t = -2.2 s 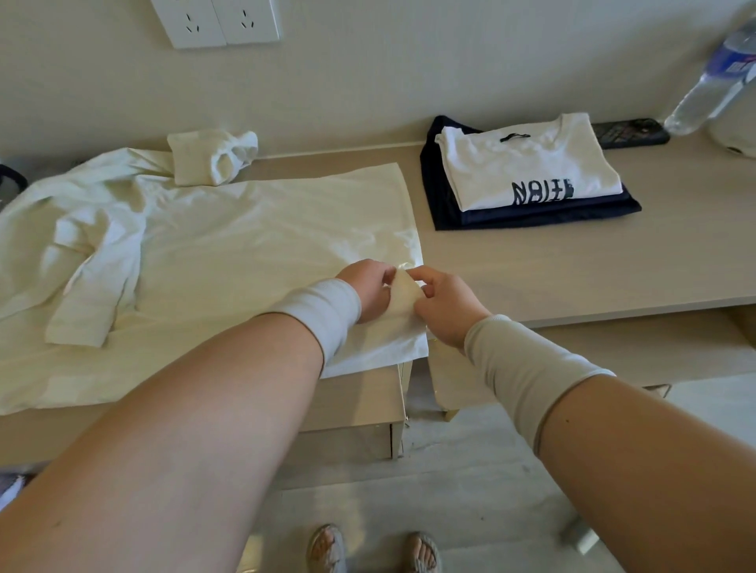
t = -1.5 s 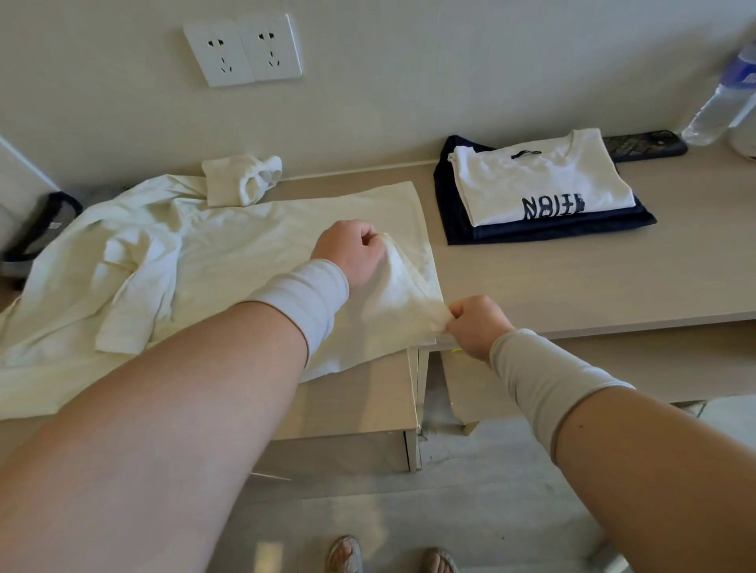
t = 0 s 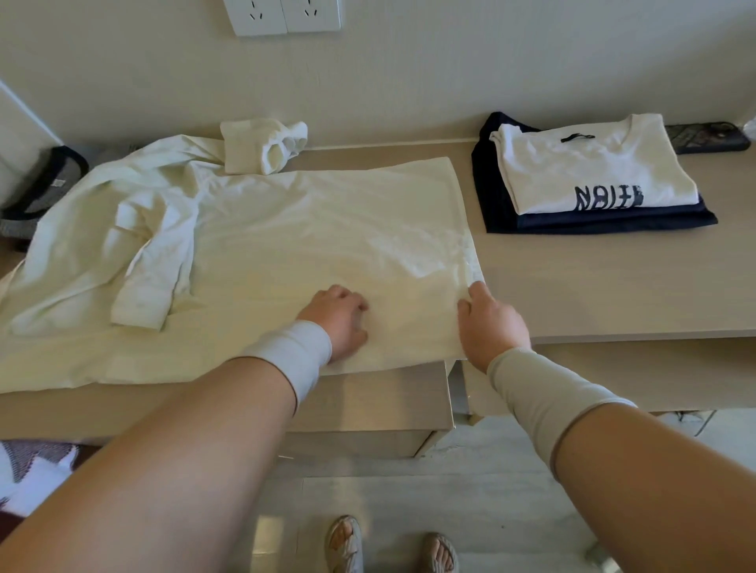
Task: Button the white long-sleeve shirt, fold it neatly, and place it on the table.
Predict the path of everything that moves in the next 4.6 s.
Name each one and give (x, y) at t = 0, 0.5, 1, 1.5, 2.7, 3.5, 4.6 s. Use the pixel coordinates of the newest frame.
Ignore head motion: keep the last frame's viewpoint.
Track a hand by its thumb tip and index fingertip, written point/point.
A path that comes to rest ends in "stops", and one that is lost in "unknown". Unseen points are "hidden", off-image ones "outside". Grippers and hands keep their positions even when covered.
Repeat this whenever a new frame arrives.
white long-sleeve shirt: (248, 272) (250, 277) (229, 276) (181, 280) (186, 283) (244, 273) (228, 259)
left hand: (362, 327)/(364, 302) (348, 372)/(343, 311) (56, 367)/(55, 326) outside (231, 228)/(207, 144) (335, 336)/(325, 306) (307, 249)/(318, 258)
right hand: (474, 308)/(473, 306) (421, 333)/(419, 294) (181, 353)/(184, 332) (156, 371)/(167, 355) (257, 126)/(245, 138) (426, 297)/(429, 297) (440, 244)/(446, 242)

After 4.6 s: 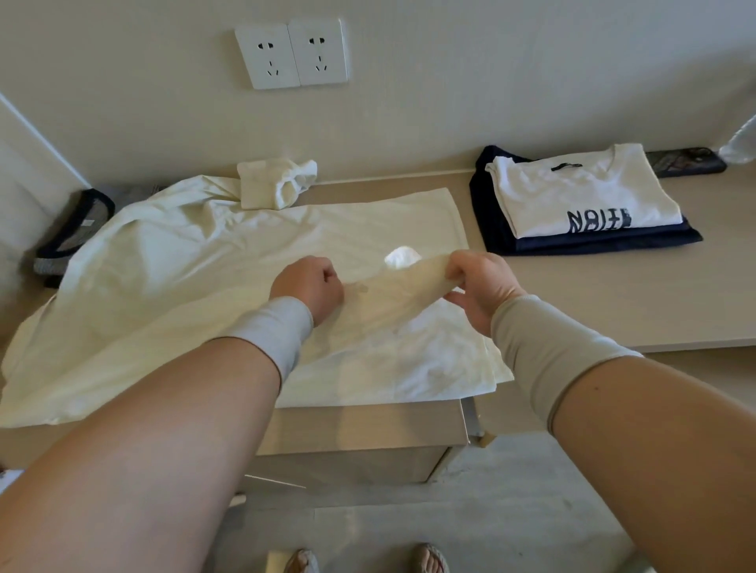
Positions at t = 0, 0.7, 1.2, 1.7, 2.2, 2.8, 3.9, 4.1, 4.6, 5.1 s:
white long-sleeve shirt: (254, 289) (260, 298) (243, 298) (221, 295) (205, 292) (190, 307) (202, 299) (213, 304) (231, 303) (254, 314)
left hand: (324, 278)/(333, 285) (338, 337)/(348, 316) (146, 333)/(145, 312) (148, 322)/(135, 327) (60, 345)/(71, 352) outside (117, 365)/(130, 336) (158, 356)/(170, 327) (275, 365)/(277, 305) (316, 401)/(324, 315)
right hand: (447, 269)/(453, 268) (464, 304)/(461, 300) (269, 296)/(269, 289) (245, 275)/(258, 283) (136, 332)/(146, 337) (126, 389)/(141, 369) (162, 346)/(185, 311) (203, 323)/(234, 295) (277, 331)/(284, 303) (374, 347)/(404, 320)

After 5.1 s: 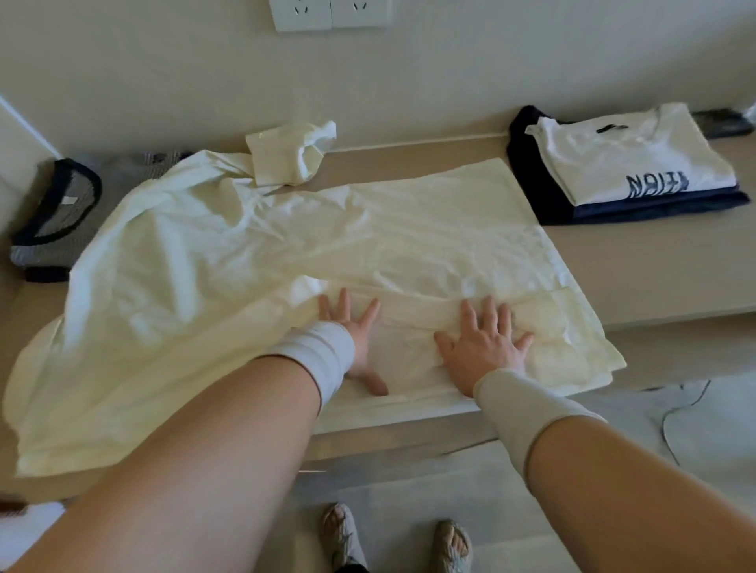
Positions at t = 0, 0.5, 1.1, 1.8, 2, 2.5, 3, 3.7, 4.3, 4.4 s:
white long-sleeve shirt: (301, 301) (314, 291) (351, 267) (334, 264) (339, 293) (355, 318) (361, 333) (308, 322) (266, 336) (264, 343)
left hand: (385, 392)/(376, 297) (383, 326)/(367, 292) (364, 215)/(362, 203) (334, 194)/(340, 193) (335, 215)/(339, 218) (343, 274)/(345, 277) (356, 307)/(349, 313) (143, 264)/(142, 244) (94, 282)/(106, 278) (83, 290)/(93, 278)
right hand: (443, 330)/(467, 298) (481, 298)/(490, 264) (429, 227)/(424, 208) (414, 182)/(389, 171) (450, 197)/(443, 203) (539, 244)/(523, 247) (529, 284)/(539, 285) (287, 251)/(301, 259) (266, 260)/(274, 274) (262, 275)/(270, 286)

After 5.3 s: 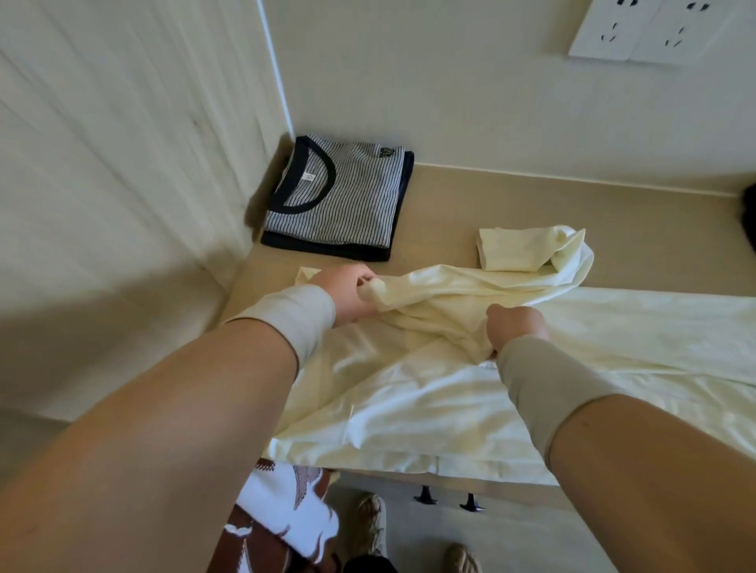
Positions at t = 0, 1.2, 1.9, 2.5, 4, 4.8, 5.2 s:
white long-sleeve shirt: (472, 378) (524, 363) (547, 368) (575, 424) (567, 383) (478, 371) (467, 381)
left hand: (373, 306)/(376, 290) (560, 247)/(541, 253) (537, 190)/(534, 196) (649, 200)/(617, 225) (494, 368)/(482, 330) (371, 264)/(366, 276) (331, 285)/(327, 287)
right hand: (498, 307)/(497, 321) (625, 256)/(609, 263) (658, 229)/(660, 224) outside (640, 336)/(612, 326) (448, 292)/(451, 291) (430, 308)/(427, 299)

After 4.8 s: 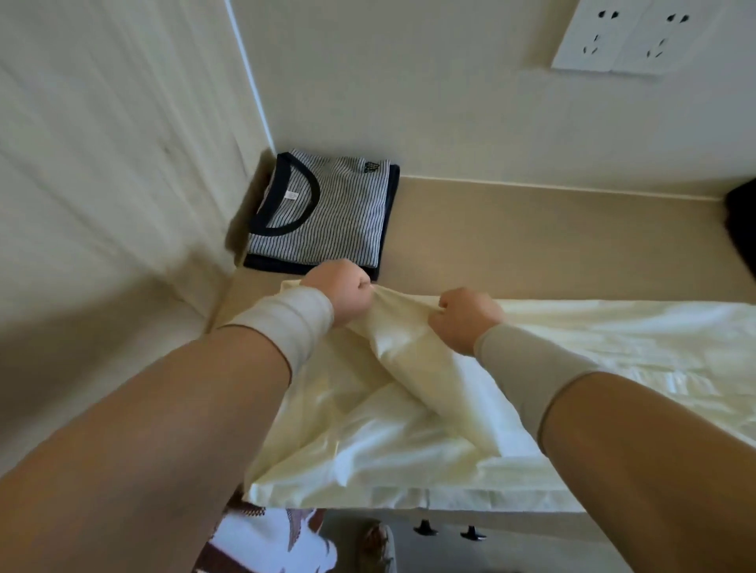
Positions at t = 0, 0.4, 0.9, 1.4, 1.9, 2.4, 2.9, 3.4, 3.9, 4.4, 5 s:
white long-sleeve shirt: (472, 396) (462, 405) (452, 401) (441, 401) (442, 394) (483, 391) (509, 385) (535, 384) (547, 386) (539, 382) (561, 385)
left hand: (358, 288)/(353, 301) (318, 309)/(313, 310) (324, 308)/(328, 295) (296, 314)/(315, 284) (286, 317)/(297, 282) (504, 400)/(497, 337) (619, 385)/(591, 357) (623, 383)/(574, 354) (664, 389)/(633, 339) (689, 411)/(641, 332) (698, 399)/(679, 365)
right hand: (439, 314)/(442, 310) (421, 330)/(418, 320) (443, 322)/(437, 306) (386, 343)/(396, 305) (399, 328)/(408, 298) (577, 356)/(566, 329) (754, 363)/(753, 346) outside/(749, 331) (690, 356)/(680, 319) (717, 347)/(719, 319) outside

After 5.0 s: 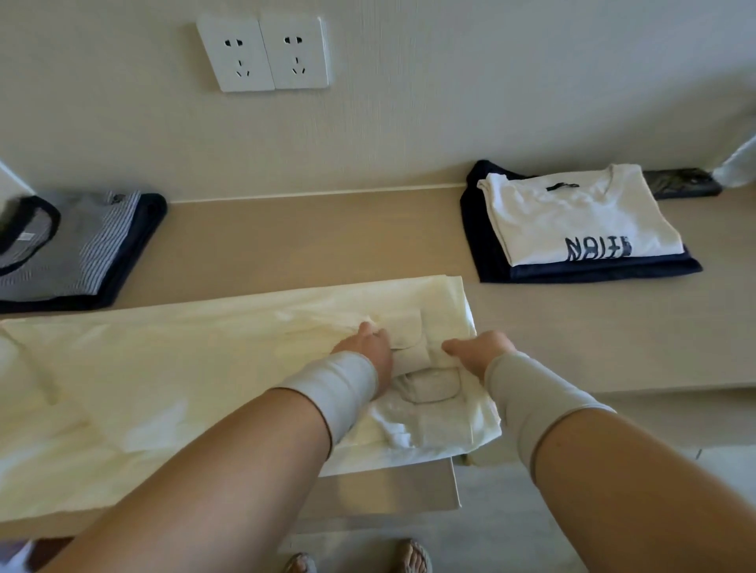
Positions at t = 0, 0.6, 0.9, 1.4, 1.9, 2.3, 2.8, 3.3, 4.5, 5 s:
white long-sleeve shirt: (236, 378) (126, 376) (55, 420) (90, 414) (86, 418) (200, 386) (196, 379) (197, 380) (202, 370) (197, 371)
left hand: (377, 369)/(381, 340) (266, 267)/(324, 307) (3, 296)/(96, 329) (79, 368)/(88, 367) (72, 356)/(77, 320) (167, 355)/(181, 344) (166, 333)/(169, 338) (179, 343)/(166, 359) (269, 312)/(250, 280) (272, 309)/(252, 280)
right hand: (446, 345)/(466, 351) (284, 326)/(293, 304) (9, 339)/(35, 344) (220, 352)/(247, 325) (229, 367)/(250, 358) (347, 336)/(359, 327) (262, 346)/(276, 313) (240, 350)/(268, 317) (332, 274)/(340, 258) (317, 273)/(341, 288)

